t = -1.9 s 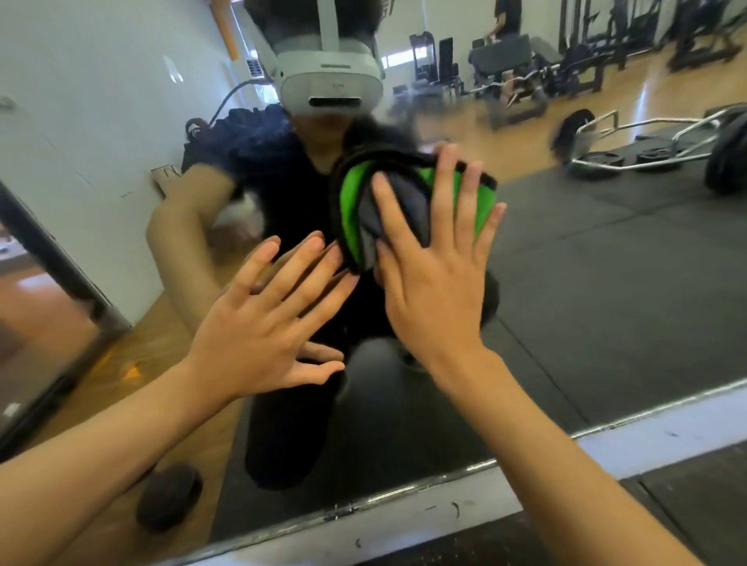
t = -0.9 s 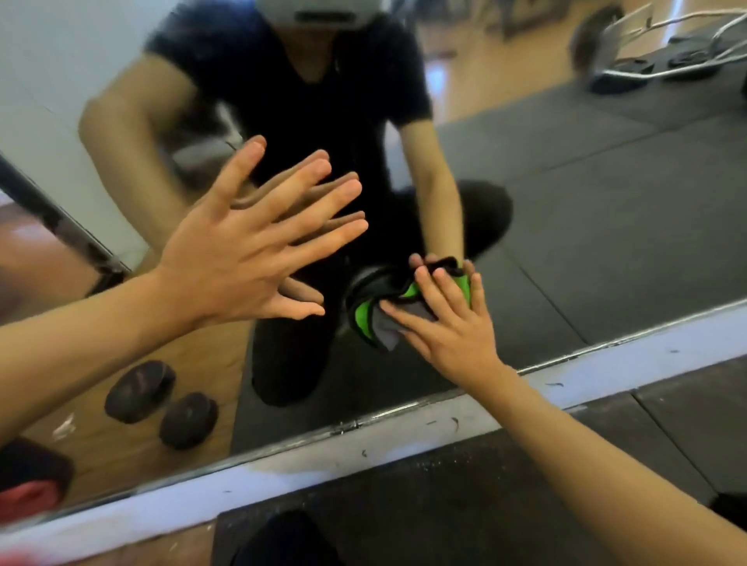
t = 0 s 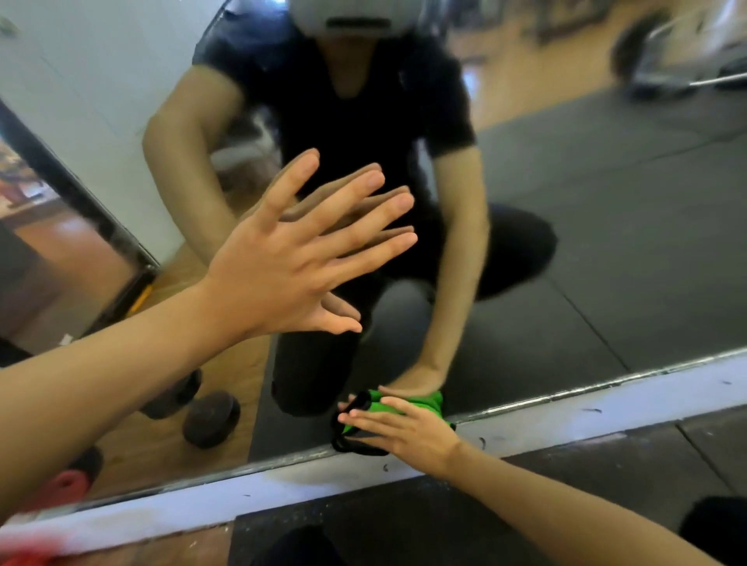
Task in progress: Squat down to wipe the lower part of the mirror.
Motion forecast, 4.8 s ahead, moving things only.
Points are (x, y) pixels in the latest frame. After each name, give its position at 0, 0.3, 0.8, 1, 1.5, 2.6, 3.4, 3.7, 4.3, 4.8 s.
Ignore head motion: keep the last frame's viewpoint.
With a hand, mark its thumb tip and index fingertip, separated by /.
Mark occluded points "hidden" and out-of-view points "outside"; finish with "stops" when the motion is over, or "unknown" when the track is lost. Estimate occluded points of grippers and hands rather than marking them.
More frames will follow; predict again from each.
green and gray cleaning cloth: (388, 422) (477, 371) (507, 337) (590, 220) (463, 198) (587, 108) (576, 331) (503, 383) (463, 390) (571, 296)
left hand: (373, 300)/(404, 214) (373, 293)/(401, 207) (372, 300)/(401, 211) (371, 300)/(398, 212) (371, 303)/(392, 214) (374, 296)/(401, 211) (372, 282)/(391, 194) (389, 296)/(420, 225) (396, 325)/(433, 266) (386, 325)/(437, 265)
right hand: (402, 429)/(354, 422) (503, 369)/(457, 360) (495, 344)/(485, 320) (559, 232)/(592, 179) (439, 218)/(442, 154) (523, 141)/(583, 68) (552, 341)/(594, 313) (492, 396)/(503, 387) (447, 398)/(458, 396) (564, 289)/(578, 277)

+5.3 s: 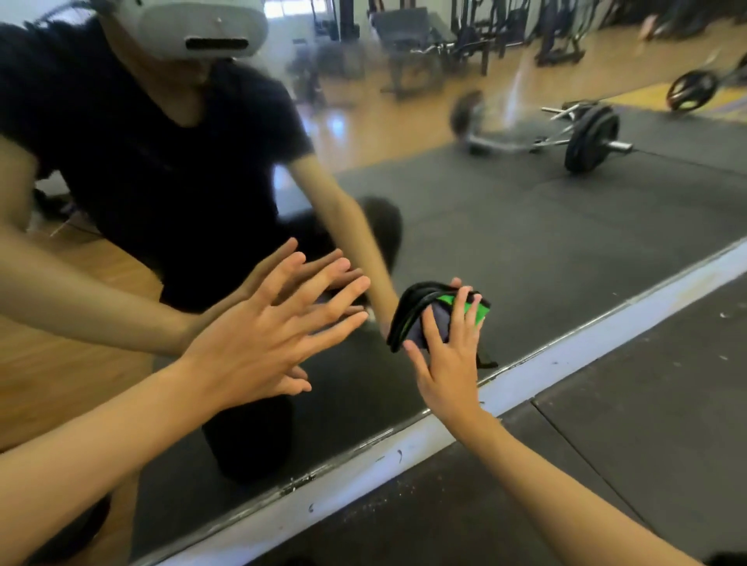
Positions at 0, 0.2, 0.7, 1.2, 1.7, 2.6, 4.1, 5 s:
green and gray cleaning cloth: (444, 321) (440, 243) (419, 207) (397, 176) (403, 203) (490, 189) (400, 364) (405, 380)
left hand: (310, 362)/(352, 283) (308, 371)/(349, 287) (309, 366)/(345, 286) (317, 364)/(345, 286) (328, 355)/(348, 289) (329, 345)/(346, 280) (332, 346)/(347, 281) (337, 342)/(348, 278)
right hand: (407, 329)/(424, 294) (394, 237)/(422, 187) (364, 202)/(382, 140) (338, 183)/(329, 113) (345, 213)/(336, 148) (441, 177)/(476, 124) (371, 382)/(364, 355) (393, 390)/(361, 397)

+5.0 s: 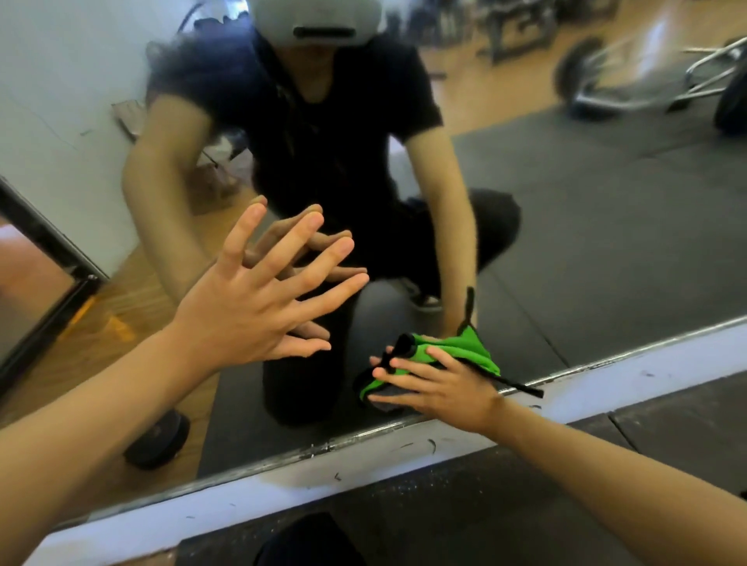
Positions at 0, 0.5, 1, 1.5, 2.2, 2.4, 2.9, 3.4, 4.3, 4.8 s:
green and gray cleaning cloth: (430, 368) (435, 377) (440, 386) (507, 364) (485, 275) (484, 205) (330, 104) (401, 115) (620, 227) (617, 223)
left hand: (339, 316)/(352, 247) (338, 314)/(353, 249) (336, 312)/(355, 244) (334, 319)/(350, 250) (343, 313)/(357, 250) (337, 324)/(355, 258) (334, 319)/(350, 255) (335, 322)/(352, 255) (429, 241)/(452, 154) (436, 259)/(471, 174)

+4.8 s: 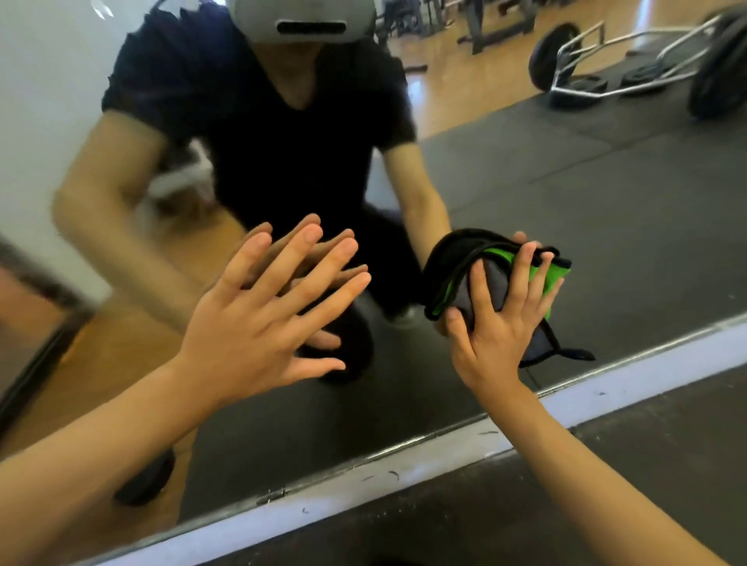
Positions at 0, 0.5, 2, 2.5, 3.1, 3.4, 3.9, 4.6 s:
green and gray cleaning cloth: (500, 294) (517, 263) (490, 293) (497, 310) (503, 326) (494, 353) (496, 369) (476, 387)
left hand: (340, 331)/(358, 255) (345, 331)/(353, 249) (341, 330)/(367, 263) (323, 364)/(360, 288) (295, 257)/(346, 223) (310, 288)/(341, 251) (306, 281)/(370, 263) unknown
right hand: (453, 295)/(478, 247) (481, 248)/(526, 198) (466, 277)/(498, 234) unknown

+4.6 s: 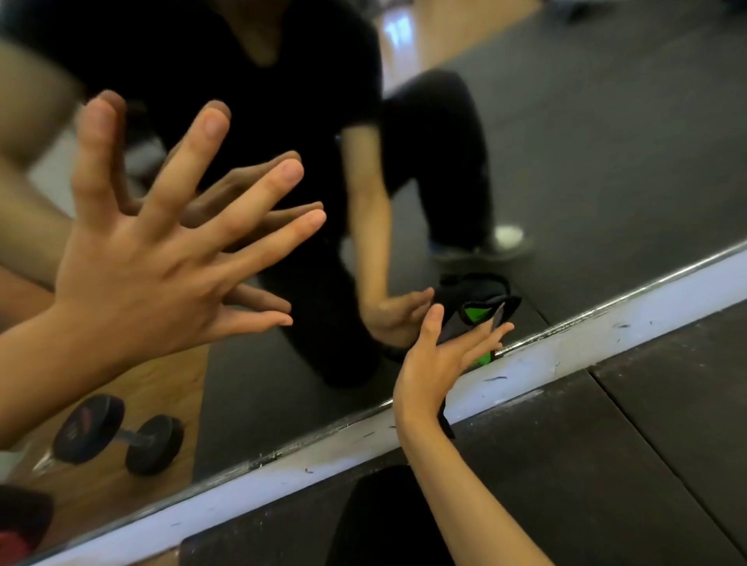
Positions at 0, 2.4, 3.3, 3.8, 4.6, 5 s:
green and gray cleaning cloth: (473, 324) (446, 342) (441, 343) (471, 253) (472, 77) outside
right hand: (431, 300)/(501, 298) (426, 323)/(473, 324) (393, 336)/(462, 308) (433, 262)/(458, 197) (397, 90)/outside outside

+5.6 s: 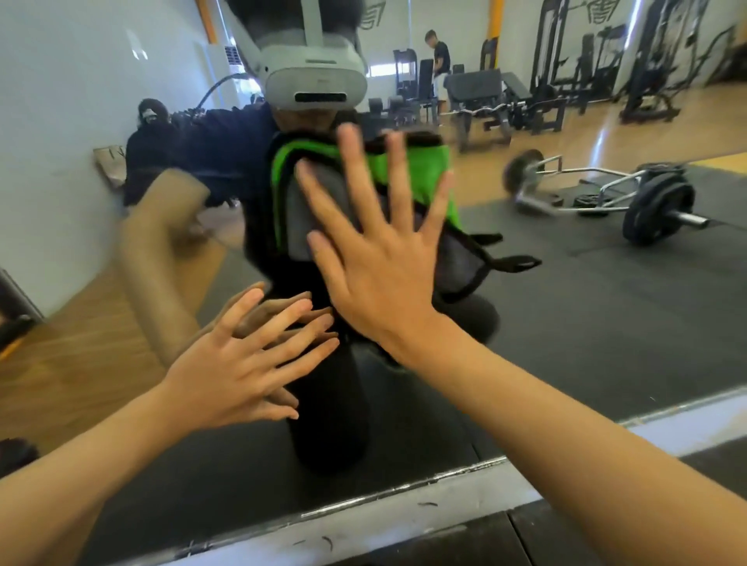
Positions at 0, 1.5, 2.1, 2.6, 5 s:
green and gray cleaning cloth: (371, 212) (542, 206) (558, 232) (516, 332) (504, 415)
left hand: (307, 388)/(325, 321) (314, 378)/(324, 316) (321, 370)/(332, 310) (402, 297)/(415, 187) (381, 351)/(442, 287)
right hand: (318, 221)/(313, 155) (484, 189)/(519, 128) (499, 215)/(538, 157) (468, 320)/(496, 279) (494, 400)/(527, 392)

